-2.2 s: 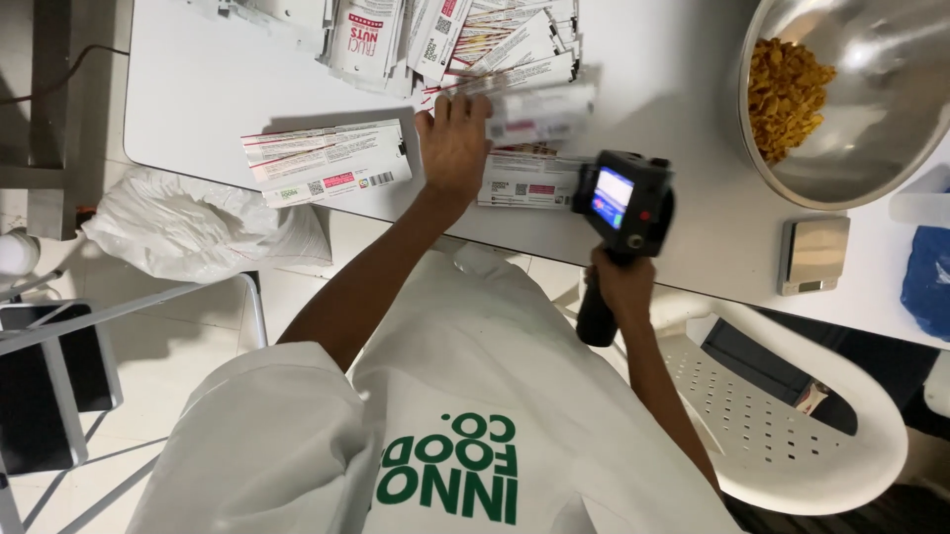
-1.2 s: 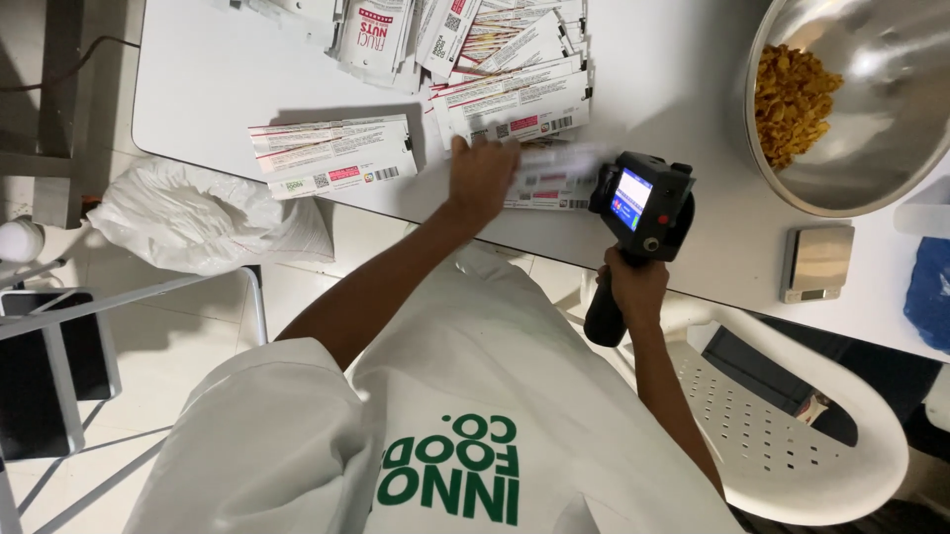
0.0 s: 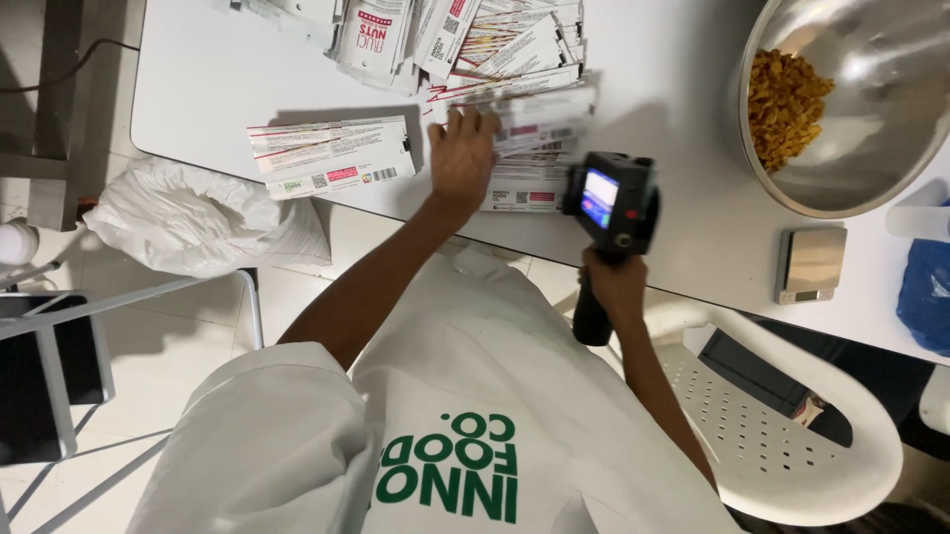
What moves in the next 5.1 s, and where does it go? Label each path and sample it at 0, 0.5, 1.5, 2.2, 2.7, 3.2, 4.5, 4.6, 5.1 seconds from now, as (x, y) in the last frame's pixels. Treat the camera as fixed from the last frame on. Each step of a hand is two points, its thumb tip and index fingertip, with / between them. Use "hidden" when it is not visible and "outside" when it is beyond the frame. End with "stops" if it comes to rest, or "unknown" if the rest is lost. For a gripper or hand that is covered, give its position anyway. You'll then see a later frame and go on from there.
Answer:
black handheld inkjet printer: (613, 206) (627, 208) (628, 210) (633, 209) (622, 202) (626, 204) (599, 200) (583, 197) (584, 198)
white printed snack pouch: (531, 188) (529, 130) hidden hidden hidden hidden hidden hidden hidden
white printed snack pouch: hidden hidden (537, 179) (539, 154) (498, 100) (498, 100) hidden hidden hidden
left hand: (488, 154)/(491, 135) (483, 150)/(490, 128) (498, 84)/(521, 58) (510, 162)/(503, 157) (497, 185)/(501, 169) (505, 182)/(505, 173) (495, 154)/(503, 127) (499, 173)/(507, 154) (501, 183)/(508, 161)
right hand: (584, 256)/(585, 264) (591, 256)/(592, 264) (599, 258)/(599, 265) (595, 255)/(596, 262) (591, 247)/(594, 255) (593, 250)/(597, 257) (568, 247)/(572, 255) (557, 247)/(560, 252) (558, 250)/(559, 260)

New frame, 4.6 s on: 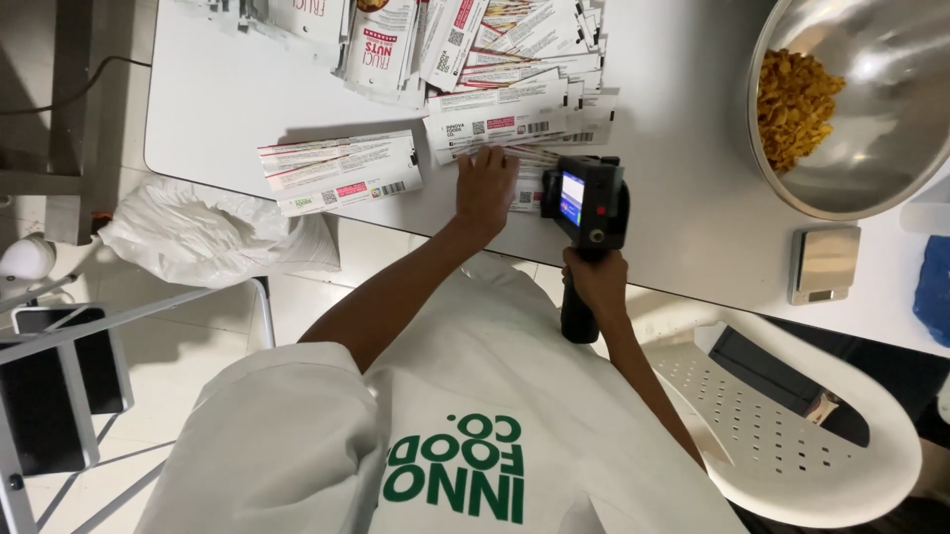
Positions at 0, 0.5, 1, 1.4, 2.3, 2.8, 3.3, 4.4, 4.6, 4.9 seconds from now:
black handheld inkjet printer: (588, 206) (588, 208) (595, 207) (621, 211) (631, 212) (610, 210) (635, 211) (615, 218) (596, 210) (641, 215)
white printed snack pouch: hidden hidden (534, 184) (534, 124) hidden hidden hidden hidden hidden hidden
white printed snack pouch: hidden hidden hidden hidden (546, 192) (526, 126) hidden hidden hidden hidden
white printed snack pouch: hidden hidden hidden hidden hidden (532, 196) (528, 120) hidden hidden hidden
white printed snack pouch: hidden hidden hidden hidden hidden hidden hidden (533, 196) (532, 193) (537, 135)
left hand: (503, 183)/(511, 165) (505, 193)/(512, 172) (512, 189)/(517, 166) (503, 162)/(500, 145) (503, 184)/(510, 174) (494, 165)/(496, 133) (496, 146)/(490, 115) (503, 175)/(508, 149) (507, 188)/(514, 175) (484, 161)/(488, 145)
right hand: (563, 257)/(566, 262) (564, 260)/(566, 270) (571, 259)/(572, 265) (590, 259)/(594, 268) (602, 259)/(605, 265) (581, 260)/(582, 267) (605, 260)/(608, 261) (586, 268)/(590, 274) (580, 261)/(581, 264) (608, 266)/(616, 269)

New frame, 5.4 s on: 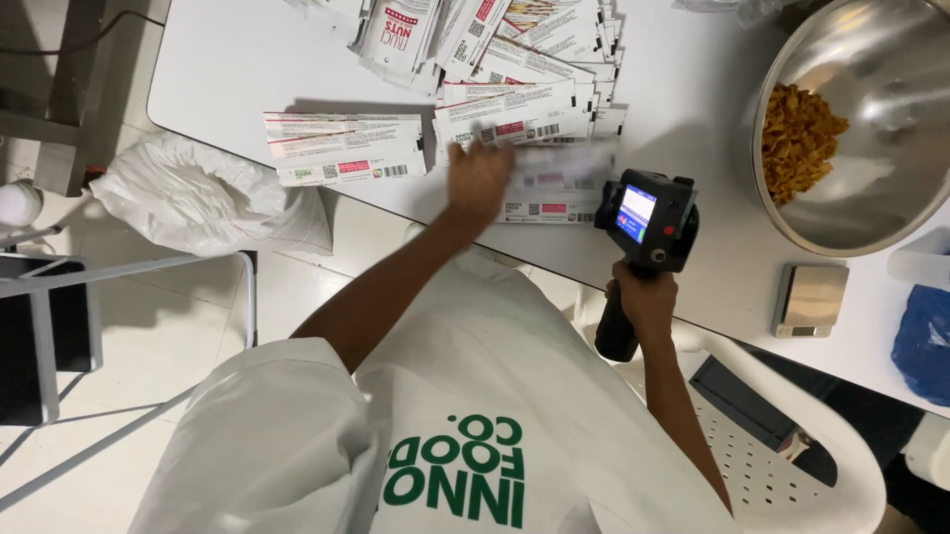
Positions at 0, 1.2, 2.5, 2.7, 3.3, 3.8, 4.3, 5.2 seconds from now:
black handheld inkjet printer: (649, 223) (641, 215) (639, 219) (596, 213) (598, 215) (595, 217) (609, 212) (670, 242)
white printed snack pouch: hidden hidden (543, 134) (524, 122) hidden hidden hidden hidden
left hand: (496, 173)/(502, 166) (506, 201)/(511, 194) (498, 159)/(501, 140) (515, 188)/(518, 172) (515, 196)/(520, 180) (515, 196)/(522, 182) (524, 192)/(524, 163) (497, 125)/(520, 70)
right hand: (607, 270)/(613, 277) (617, 262)/(619, 271) (608, 266)/(612, 276) (576, 264)/(578, 272) (578, 263)/(581, 271) (578, 266)/(578, 276) (589, 260)/(593, 270) (635, 287)/(639, 282)

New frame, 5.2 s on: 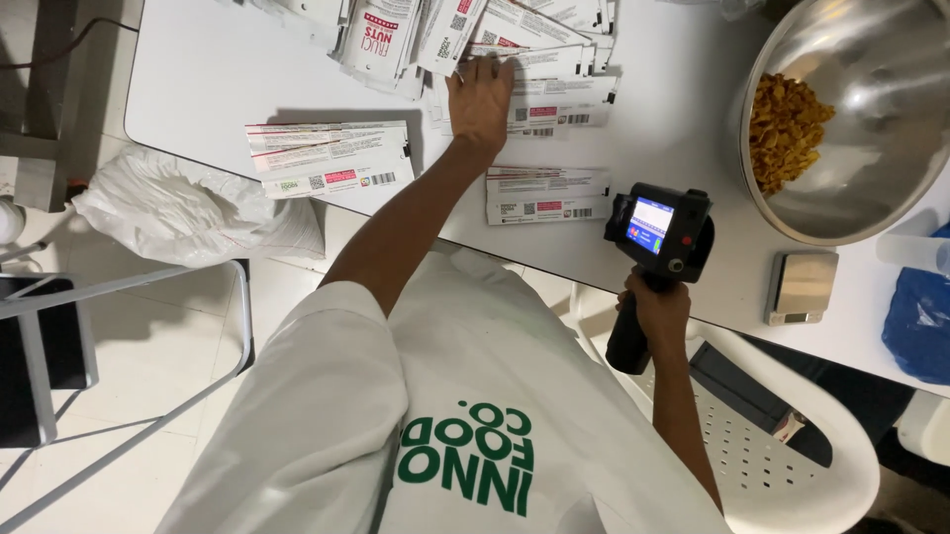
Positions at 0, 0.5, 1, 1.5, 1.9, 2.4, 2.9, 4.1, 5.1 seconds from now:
black handheld inkjet printer: (661, 237) (626, 232) (648, 229) (619, 221) (590, 215) (614, 214) (645, 214) (660, 217) (595, 211)
white printed snack pouch: hidden hidden hidden hidden hidden (536, 203) (538, 148) hidden hidden
left hand: (483, 123)/(504, 66) (538, 221)/(544, 181) (516, 194)/(515, 192) (506, 207)/(509, 202) (508, 205)/(511, 184) (509, 186)/(511, 162) (494, 170)/(497, 154) (525, 208)/(523, 203) (517, 208)/(518, 194)
right hand: (627, 284)/(631, 278) (596, 280)/(597, 290) (610, 274)/(614, 282) (597, 271)/(599, 276) (574, 264)/(576, 269) (594, 264)/(597, 274) (616, 264)/(624, 273) (626, 267)/(635, 275) (586, 260)/(595, 264)

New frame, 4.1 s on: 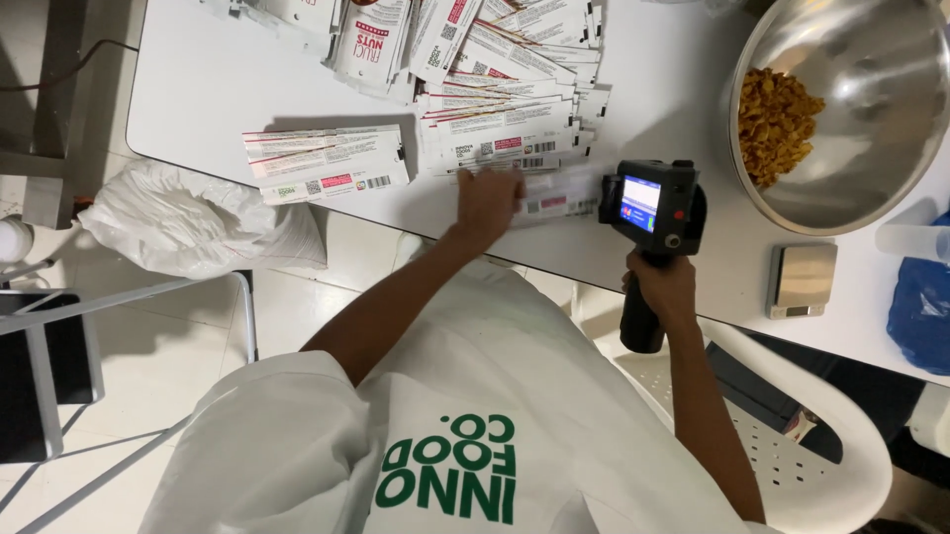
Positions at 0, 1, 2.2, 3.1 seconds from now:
black handheld inkjet printer: (653, 212) (589, 209) (673, 208) (660, 177)
white printed snack pouch: hidden (531, 204) (515, 141) (515, 141)
right hand: (621, 262)/(631, 271) (582, 257)/(591, 261) (639, 258)/(651, 257) (640, 232)/(638, 222)

